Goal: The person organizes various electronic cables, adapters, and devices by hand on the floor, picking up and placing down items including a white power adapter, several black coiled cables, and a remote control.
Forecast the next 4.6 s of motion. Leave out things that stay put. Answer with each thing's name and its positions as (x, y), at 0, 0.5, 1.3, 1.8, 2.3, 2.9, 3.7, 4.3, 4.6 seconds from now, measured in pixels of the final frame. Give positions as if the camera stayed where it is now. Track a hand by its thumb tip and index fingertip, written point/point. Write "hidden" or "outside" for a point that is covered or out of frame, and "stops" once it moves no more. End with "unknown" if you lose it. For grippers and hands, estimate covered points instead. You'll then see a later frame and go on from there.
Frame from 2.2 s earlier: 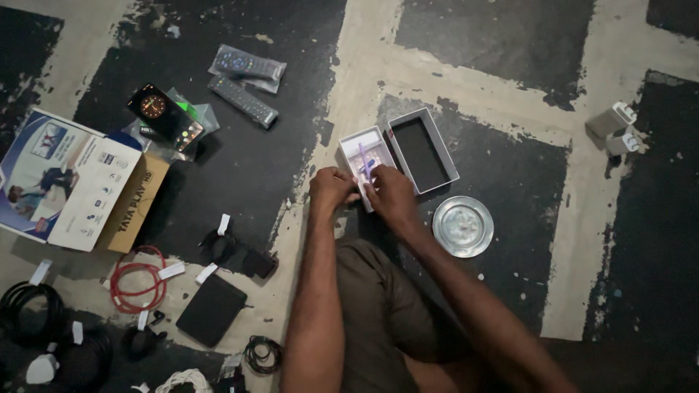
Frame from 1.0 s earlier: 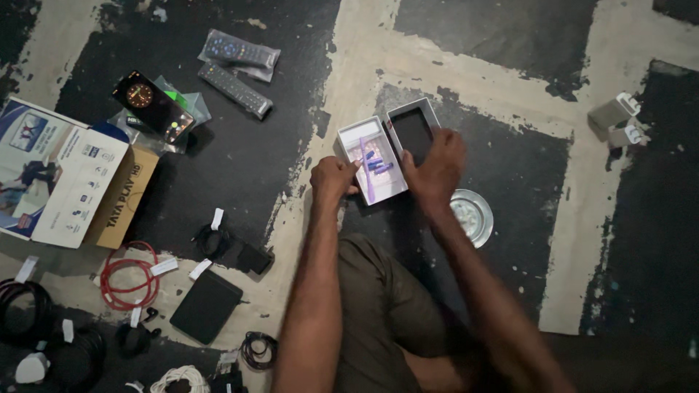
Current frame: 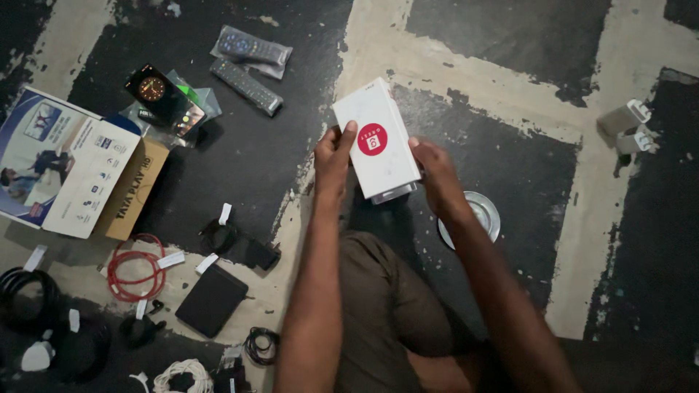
white box lid with red logo: (376, 138) (383, 150) (378, 155) (390, 122) (408, 125) stops
large white power adapter: (624, 118) (624, 118) (624, 118) (624, 118) (624, 118) (646, 73) outside outside outside
small white power adapter: (635, 143) (635, 143) (635, 143) (635, 143) (636, 108) (660, 97) (261, 272) (212, 173) (238, 186)
left hand: (353, 124)/(358, 126) (372, 141)/(348, 136) (363, 151)/(354, 164) (361, 136)/(355, 127) (553, 126)/(557, 106) (625, 87)/(630, 64) outside (73, 381)/(10, 383) outside
right hand: (413, 141)/(402, 135) (377, 189)/(415, 143) (370, 192)/(410, 149) (383, 165)/(426, 133) (635, 120)/(667, 110) (659, 99)/(679, 92) (271, 354)/(269, 299) (213, 219)/(219, 193) (243, 227)/(264, 201)

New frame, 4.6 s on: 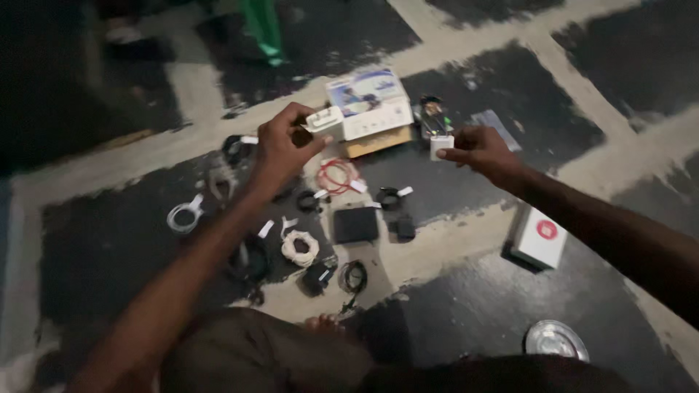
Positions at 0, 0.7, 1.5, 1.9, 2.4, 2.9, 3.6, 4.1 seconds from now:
large white power adapter: (323, 120) (205, 218) (156, 244) (157, 242) stops
small white power adapter: (441, 147) (309, 203) (180, 217) stops
black set-top box: (355, 225) (355, 225) (355, 225) (355, 225) (355, 225) (355, 225) (363, 197) (362, 194)
black power adapter: (403, 228) (403, 228) (403, 228) (403, 228) (403, 228) (403, 228) (403, 201) (405, 189)
left hand: (331, 135)/(316, 112) (211, 222)/(193, 214) (159, 246)/(145, 246) (163, 245)/(145, 245) (184, 220)/(158, 214) (338, 234)/(325, 213) (359, 215)/(353, 182) (358, 213)/(350, 182)
right hand: (439, 154)/(454, 158) (302, 212)/(307, 206) (166, 224)/(159, 210) (168, 228)/(159, 210) (311, 191)/(308, 172) (415, 202)/(433, 190) (398, 200)/(414, 194) (393, 199)/(416, 183)

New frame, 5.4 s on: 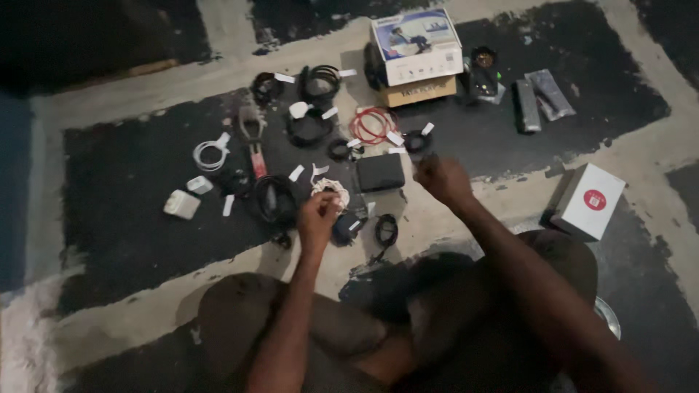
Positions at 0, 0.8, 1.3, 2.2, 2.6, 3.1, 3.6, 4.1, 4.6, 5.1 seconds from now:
black set-top box: (380, 171) (380, 171) (380, 171) (380, 171) (380, 171) (380, 171) (380, 171) (380, 171) (384, 175) (384, 186)
black power adapter with label: (346, 227) (346, 227) (346, 227) (346, 227) (355, 218) (447, 155) (453, 166) (458, 176) stops
thin black coiled cable: (386, 230) (384, 236) (379, 220) (387, 223) (389, 218) (478, 131) (450, 140) (450, 138) (460, 145) (460, 145)
left hand: (335, 201)/(337, 197) (320, 186)/(320, 186) (357, 195)/(352, 180) (366, 211)/(361, 200) (365, 230)/(355, 203) (463, 157)/(451, 145) (462, 155)/(446, 151) (434, 162)/(424, 143) (387, 192)/(387, 157) (287, 174)/(283, 168)
right hand: (415, 172)/(422, 172) (388, 223)/(400, 217) (375, 206)/(379, 198) (401, 220)/(400, 211) (393, 202)/(396, 206) (495, 116)/(498, 116) (457, 122)/(453, 114) (446, 118)/(448, 111) (423, 159)/(422, 150) (398, 155)/(401, 148)

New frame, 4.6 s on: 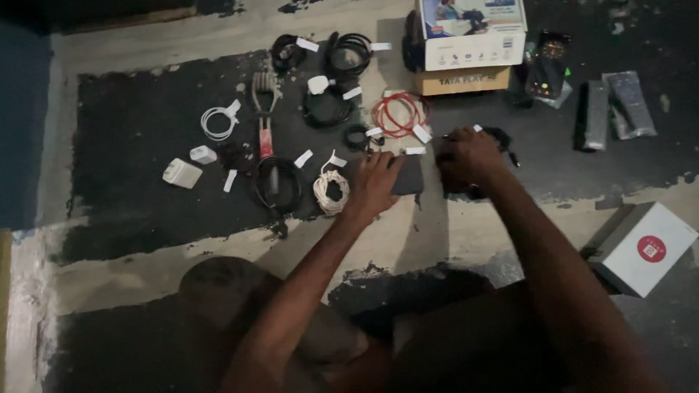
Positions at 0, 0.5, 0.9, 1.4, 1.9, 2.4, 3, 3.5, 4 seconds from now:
black set-top box: (398, 175) (388, 186) stops
small black coiled cable with label: (235, 155) (235, 155) (235, 155) (230, 169) (225, 166) (216, 136) (219, 129) stops
left hand: (397, 197)/(402, 158) (284, 167)/(282, 159) (214, 167)/(208, 164) (219, 171)/(210, 175) (207, 162)/(199, 160) (92, 148)/(112, 149) (129, 137)/(130, 133) (325, 148)/(321, 148) (360, 134)/(350, 129)
right hand: (444, 165)/(445, 154) (413, 160)/(418, 152) (338, 190)/(340, 183) (276, 186)/(276, 185) (212, 162)/(196, 138) (203, 128)/(197, 118) (266, 173)/(264, 164) (412, 174)/(409, 177) (438, 156)/(439, 156)

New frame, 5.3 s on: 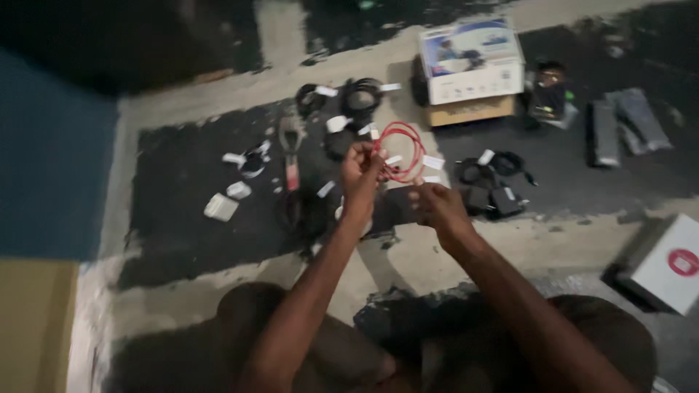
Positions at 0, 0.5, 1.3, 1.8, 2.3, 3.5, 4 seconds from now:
large white power adapter: (221, 207) (221, 207) (210, 208) (203, 208) (301, 172) (510, 223) (494, 216)
small white power adapter: (238, 190) (238, 190) (238, 190) (225, 193) (412, 176) (527, 209) (506, 203)
red coiled cable: (399, 152) (264, 155) (228, 163) (226, 150) stops
left hand: (383, 154)/(375, 152) (228, 183)/(217, 175) (184, 167)/(176, 165) (204, 216)/(186, 205) (294, 186)/(288, 165) (496, 234)/(493, 205) (394, 218)/(391, 181)
right hand: (422, 185)/(416, 195) (269, 158)/(275, 163) (229, 168)/(236, 151) (211, 196)/(204, 176) (391, 189)/(406, 172) (524, 222)/(532, 203) (516, 176)/(525, 163)

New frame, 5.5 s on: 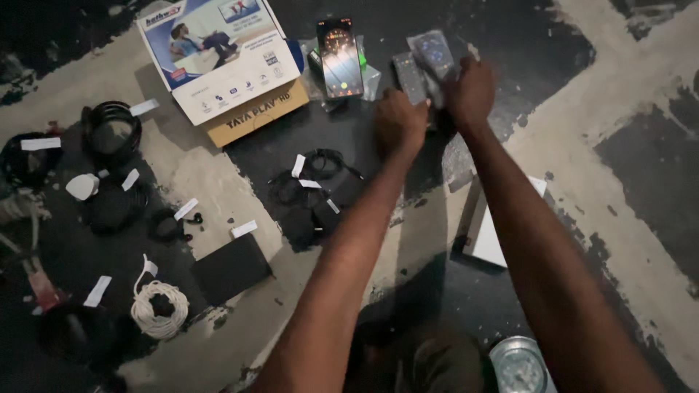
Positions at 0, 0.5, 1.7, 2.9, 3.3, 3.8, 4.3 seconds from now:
black set-top box: (232, 270) (232, 270) (232, 270) (232, 270) (232, 270) (228, 275) (242, 254)
slim remote in plastic wrap: (411, 83) (426, 92) (261, 311) (246, 338) (233, 371) stops
wide remote with blue buttons in plastic wrap: (437, 66) (454, 89) (296, 299) (282, 313) (249, 381) stops
left hand: (426, 98)/(400, 100) (428, 111)/(408, 103) (273, 319)/(263, 312) (269, 322)/(262, 318) (195, 321)/(193, 322) (162, 313)/(151, 316) (195, 334)/(185, 326)
right hand: (448, 75)/(460, 67) (445, 108)/(454, 109) (317, 304)/(318, 297) (317, 294)/(320, 276) (287, 301)/(289, 274) (245, 292)/(204, 255) (259, 280)/(254, 245)

